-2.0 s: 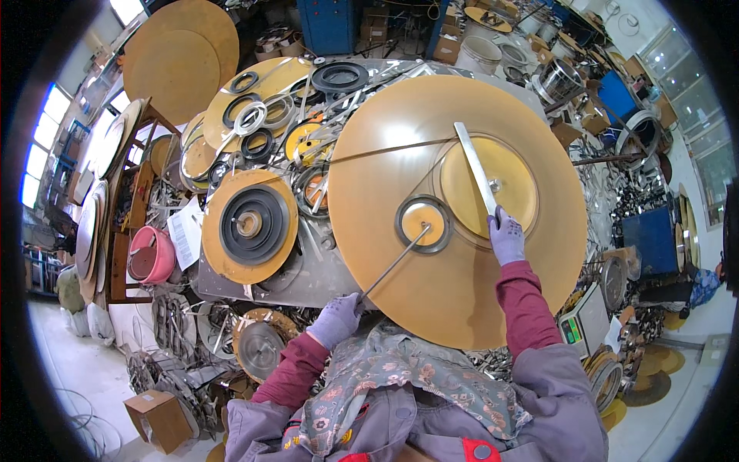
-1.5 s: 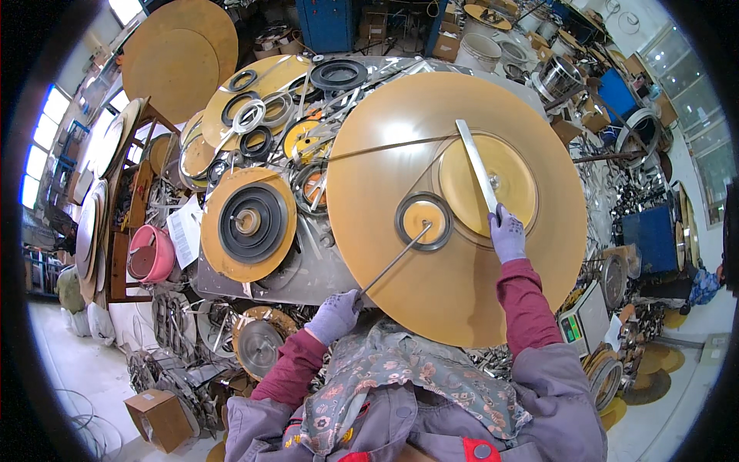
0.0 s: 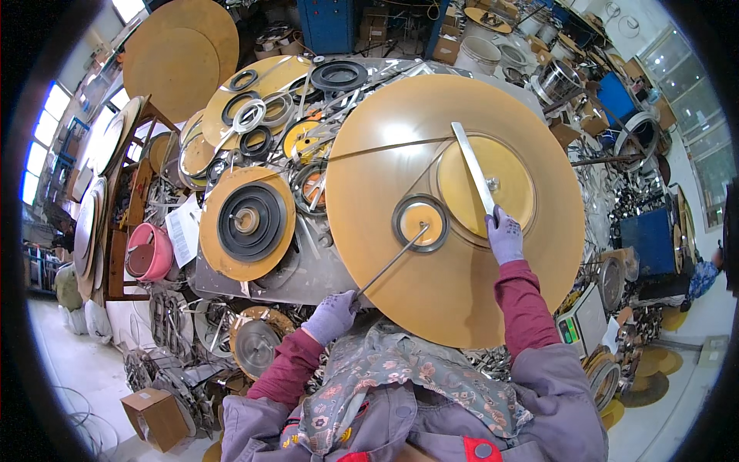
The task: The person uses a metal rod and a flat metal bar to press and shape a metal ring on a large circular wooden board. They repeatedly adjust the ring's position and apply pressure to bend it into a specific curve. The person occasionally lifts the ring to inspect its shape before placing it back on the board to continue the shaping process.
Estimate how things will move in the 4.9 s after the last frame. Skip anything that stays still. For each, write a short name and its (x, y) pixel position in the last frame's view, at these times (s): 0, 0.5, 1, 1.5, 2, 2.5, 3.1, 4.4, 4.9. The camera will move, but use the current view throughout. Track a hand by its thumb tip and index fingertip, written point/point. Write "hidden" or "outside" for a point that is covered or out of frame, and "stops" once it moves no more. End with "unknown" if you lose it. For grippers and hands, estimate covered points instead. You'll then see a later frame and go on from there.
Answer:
flat metal bar: (473, 170) (473, 170) (474, 170) (473, 170) (477, 172) (475, 174) (228, 166) (596, 168) (530, 209)
long thin metal strip: hidden hidden hidden hidden hidden hidden (254, 167) (399, 133) (384, 150)
left hand: (357, 305)/(352, 304) (355, 304)/(353, 302) (357, 309)/(353, 305) (362, 311)/(356, 309) (360, 308)/(358, 305) (364, 306)/(362, 301) (376, 309)/(375, 300) (359, 299)/(356, 297) (345, 307)/(341, 305)
right hand: (489, 218)/(497, 209) (489, 218)/(497, 209) (489, 217)/(498, 208) (488, 218)/(496, 210) (492, 220)/(501, 212) (495, 222)/(501, 216) (278, 162)/(274, 158) (606, 175)/(606, 164) (560, 210)/(557, 204)

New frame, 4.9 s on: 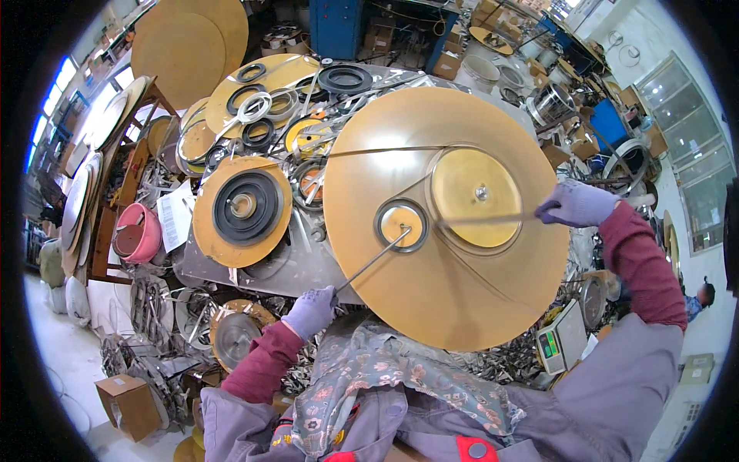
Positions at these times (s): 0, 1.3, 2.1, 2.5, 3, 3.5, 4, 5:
flat metal bar: (520, 216) (472, 178) (429, 268) (553, 170) (439, 214) (439, 205) (440, 194) (594, 232)
thin metal rod: (372, 261) (377, 258) (362, 279) (355, 252) (358, 249) (356, 241) (357, 245) (359, 230)
small yellow spool with dark metal ring: (402, 225) (408, 222) (392, 244) (382, 211) (385, 210) (383, 204) (382, 202) (382, 194)
left hand: (334, 301)/(330, 299) (343, 302)/(340, 301) (326, 320)/(324, 318) (330, 297)/(327, 298) (331, 294)/(326, 294) (329, 288)/(324, 288) (332, 291)/(328, 292) (335, 276)/(331, 275)
right hand: (549, 218)/(545, 213) (482, 216)/(486, 208) (474, 305)/(465, 298) (564, 197)/(564, 198) (461, 281)/(469, 259) (592, 348)/(594, 348) (485, 263)/(478, 251) (612, 287)/(613, 285)

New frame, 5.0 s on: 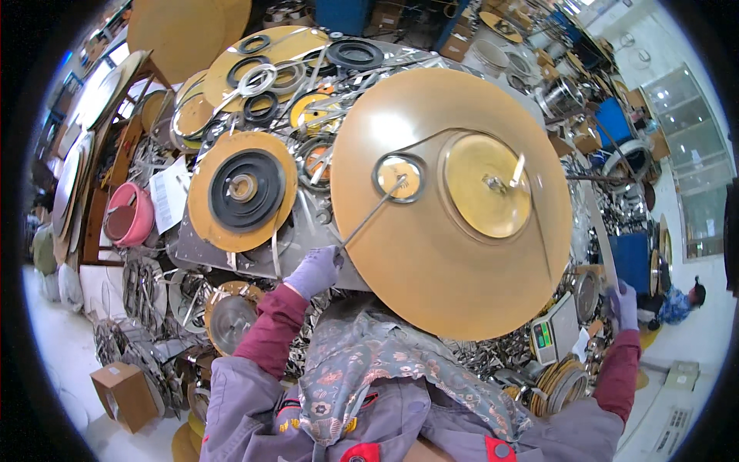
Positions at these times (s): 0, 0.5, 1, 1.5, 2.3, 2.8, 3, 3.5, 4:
flat metal bar: (602, 238) (358, 176) (377, 87) (542, 79) (576, 173) (223, 133) (235, 151) (509, 116) (541, 292)
thin metal rod: (373, 214) (402, 243) (407, 244) (407, 250) (390, 238) (388, 273) (380, 286) (381, 246) (381, 225)
small yellow spool with dark metal ring: (400, 178) (419, 205) (421, 208) (430, 208) (420, 199) (404, 228) (391, 239) (405, 202) (417, 191)
long thin metal strip: hidden hidden (281, 191) (388, 112) (444, 107) hidden hidden hidden hidden
left hand: (344, 261)/(340, 260) (371, 290)/(370, 285) (382, 291)/(380, 288) (375, 299)/(372, 294) (360, 282)/(355, 280) (359, 331)/(355, 322) (360, 339)/(353, 331) (348, 304)/(346, 300) (342, 274)/(339, 270)
right hand: (614, 294)/(614, 292) (352, 189)/(338, 183) (300, 196)/(291, 194) (510, 87)/(514, 89) (569, 175)/(572, 168) (282, 127)/(273, 123) (276, 137)/(271, 138) (523, 149)/(524, 144) (550, 339)/(545, 335)

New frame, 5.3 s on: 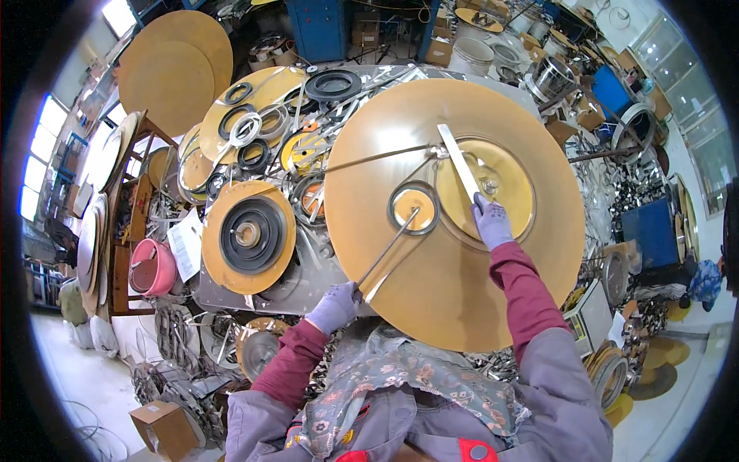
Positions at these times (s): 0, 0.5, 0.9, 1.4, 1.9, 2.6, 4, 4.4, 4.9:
flat metal bar: (460, 165) (473, 166) (470, 166) (470, 166) (471, 167) (474, 169) (238, 176) (315, 159) (580, 149)
thin metal rod: (386, 249) (389, 253) (389, 252) (390, 255) (390, 258) (390, 258) (401, 290) (407, 274) (397, 264)
small yellow spool with dark metal ring: (413, 208) (416, 212) (416, 212) (418, 215) (419, 217) (417, 218) hidden (423, 228) (423, 223)
long thin metal strip: hidden hidden hidden hidden hidden hidden (262, 184) (328, 172) (443, 97)
left hand: (360, 294)/(356, 294) (358, 300)/(358, 297) (358, 300)/(360, 294) (358, 302)/(358, 298) (361, 302)/(361, 299) (362, 304)/(360, 301) (385, 327)/(382, 315) (378, 319)/(376, 316) (362, 308)/(360, 306)
right hand: (477, 207)/(479, 198) (485, 207)/(489, 198) (485, 207)/(488, 198) (484, 206)/(488, 199) (485, 208)/(488, 199) (488, 209)/(495, 202) (281, 171)/(271, 165) (374, 158)/(360, 148) (574, 152)/(575, 141)

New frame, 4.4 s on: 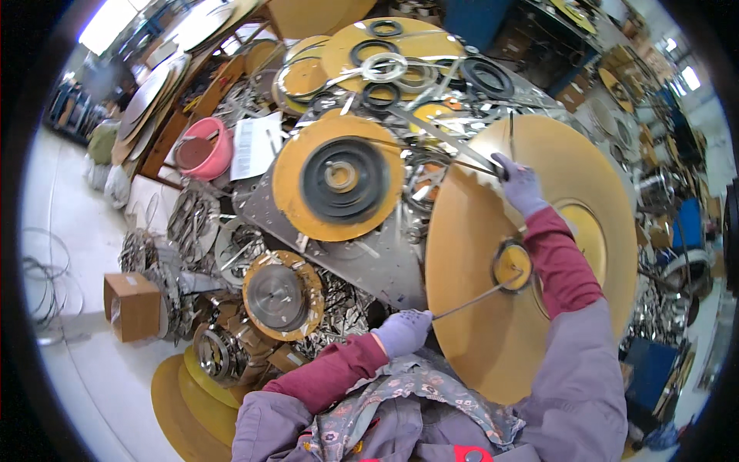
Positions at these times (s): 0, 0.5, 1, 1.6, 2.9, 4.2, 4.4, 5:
flat metal bar: (445, 139) (657, 272) (624, 332) (571, 234) (598, 193) (596, 338) (573, 371) (527, 302)
thin metal rod: (475, 299) (470, 285) (457, 283) (469, 275) (471, 287) (467, 270) (465, 259) (455, 283)
small yellow spool with dark metal ring: (513, 266) (512, 260) (501, 258) (510, 246) (512, 255) (511, 243) (511, 236) (500, 259)
long thin metal strip: (450, 159) (580, 153) (569, 326) hidden hidden hidden hidden hidden
left hand: (424, 327)/(423, 323) (416, 309)/(414, 306) (403, 312)/(399, 308) (421, 309)/(416, 306) (420, 317)/(420, 311) (418, 304)/(419, 298) (415, 290)/(413, 284) (405, 315)/(401, 310)
right hand: (501, 173)/(493, 156) (651, 272)/(656, 263) (633, 339)/(631, 338) (573, 281)/(579, 273) (585, 204)/(580, 186) (591, 384)/(593, 378) (567, 420)/(565, 413) (531, 307)/(531, 294)

